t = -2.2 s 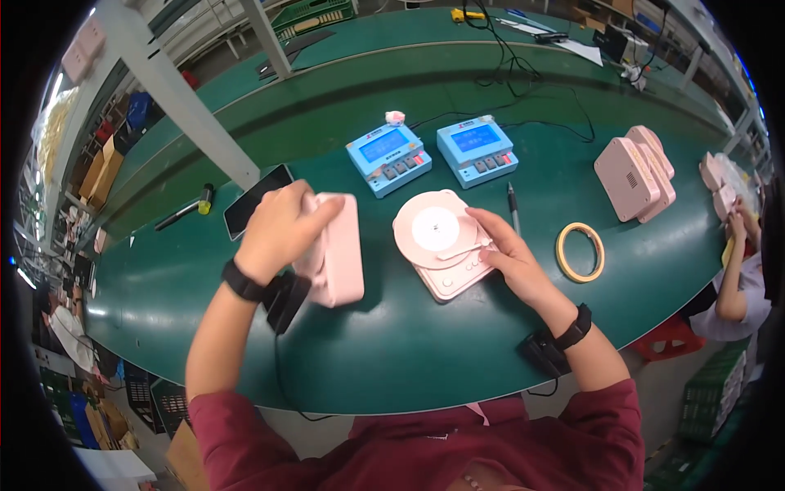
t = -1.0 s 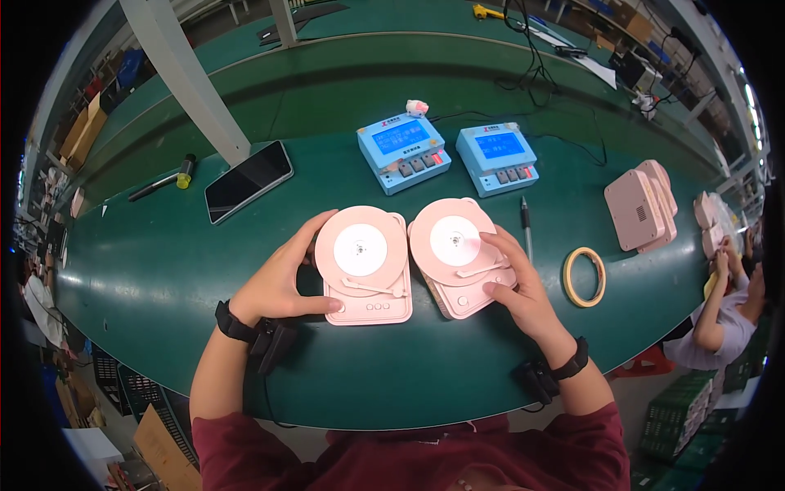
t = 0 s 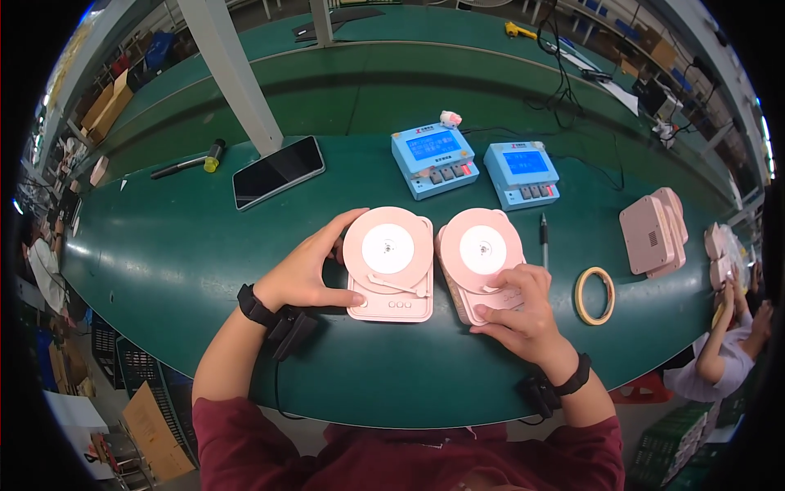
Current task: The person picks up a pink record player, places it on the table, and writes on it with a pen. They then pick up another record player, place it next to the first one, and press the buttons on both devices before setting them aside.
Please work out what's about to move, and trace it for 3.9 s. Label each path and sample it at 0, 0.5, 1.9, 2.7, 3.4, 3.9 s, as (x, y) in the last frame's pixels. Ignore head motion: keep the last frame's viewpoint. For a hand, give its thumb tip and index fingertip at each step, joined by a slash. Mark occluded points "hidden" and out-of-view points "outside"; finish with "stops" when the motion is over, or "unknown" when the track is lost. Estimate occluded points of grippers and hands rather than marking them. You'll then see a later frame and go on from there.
pink toy record player: (482, 264) (488, 270) (631, 225) (627, 228) (659, 230) (663, 225)
pink toy record player: (389, 264) (386, 264) (378, 267) (414, 263) (424, 263) (414, 261)
left hand: (359, 303)/(365, 212) (355, 268)/(359, 212) (344, 247)/(350, 215) (388, 329)/(376, 218) (400, 319)/(394, 214) (383, 324)/(384, 222)
right hand: (477, 332)/(481, 313) (479, 339)/(484, 320) (630, 241)/(634, 235) (629, 242)/(653, 227) (665, 220)/(678, 206) (505, 289)/(511, 243)

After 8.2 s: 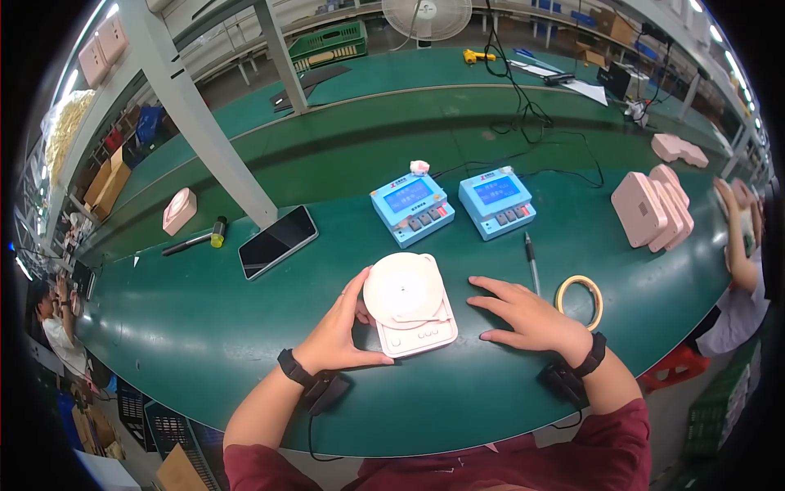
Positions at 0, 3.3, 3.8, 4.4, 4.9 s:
pink toy record player: (410, 304) (410, 303) (410, 303) (411, 303) (444, 300)
left hand: (390, 364)/(364, 267) (390, 364)/(368, 268) (390, 364)/(368, 268) (391, 364)/(369, 268) (410, 377)/(383, 281)

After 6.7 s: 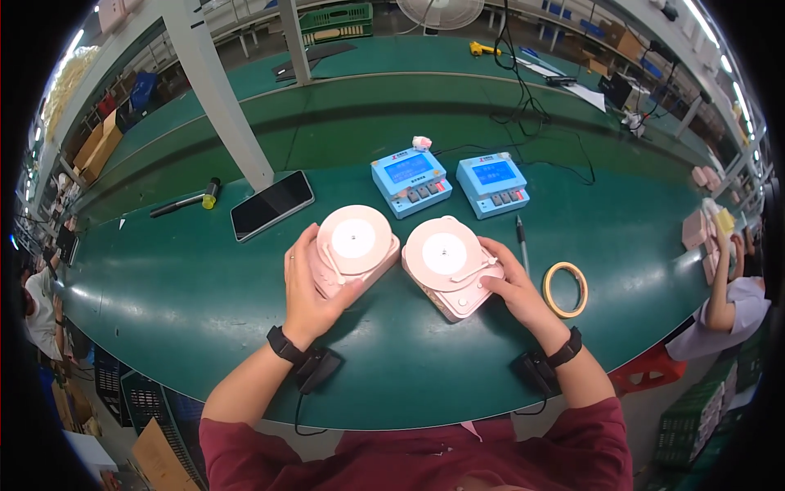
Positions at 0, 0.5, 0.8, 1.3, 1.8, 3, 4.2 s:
left hand: (349, 279)/(310, 224) (321, 269)/(329, 231) (322, 268)/(329, 230) (323, 268)/(329, 229) (323, 267)/(330, 229) (322, 260)/(326, 239) (321, 261)/(326, 243)
right hand: (481, 283)/(476, 240) (480, 285)/(477, 243) (480, 285)/(479, 243) (478, 299)/(481, 245) (465, 333)/(467, 308) (469, 332)/(471, 314) unknown

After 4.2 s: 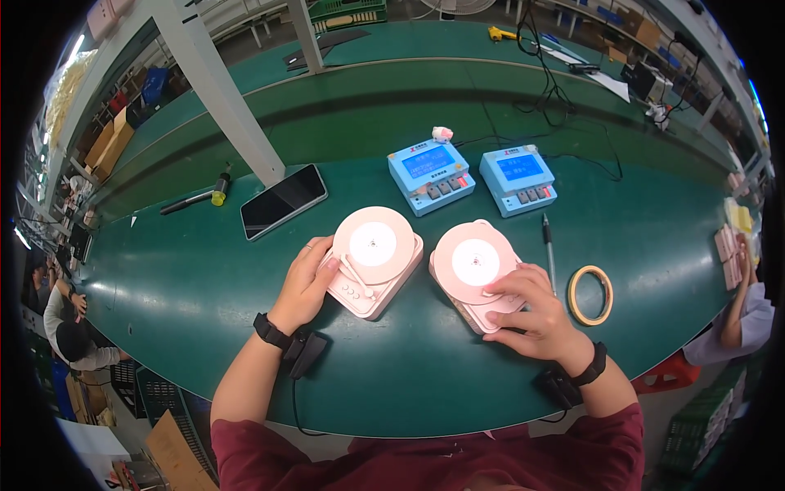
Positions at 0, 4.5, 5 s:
pink toy record player: hidden (489, 261) (519, 242)

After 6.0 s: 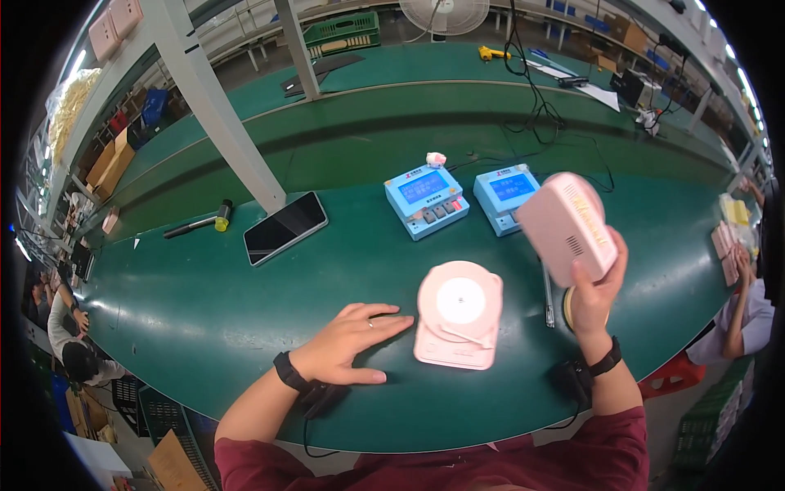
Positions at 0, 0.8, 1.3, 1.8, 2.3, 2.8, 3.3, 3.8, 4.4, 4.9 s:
pink toy record player: (567, 230) (637, 224) stops
pink toy record player: (459, 314) (459, 314) (488, 281) stops
right hand: (576, 261)/(603, 227) (518, 338)/(544, 244) (519, 324)/(518, 253) (520, 309)/(525, 245) (517, 311)/(513, 254) (511, 312)/(504, 262) (511, 312)/(499, 269) (503, 333)/(487, 323) stops

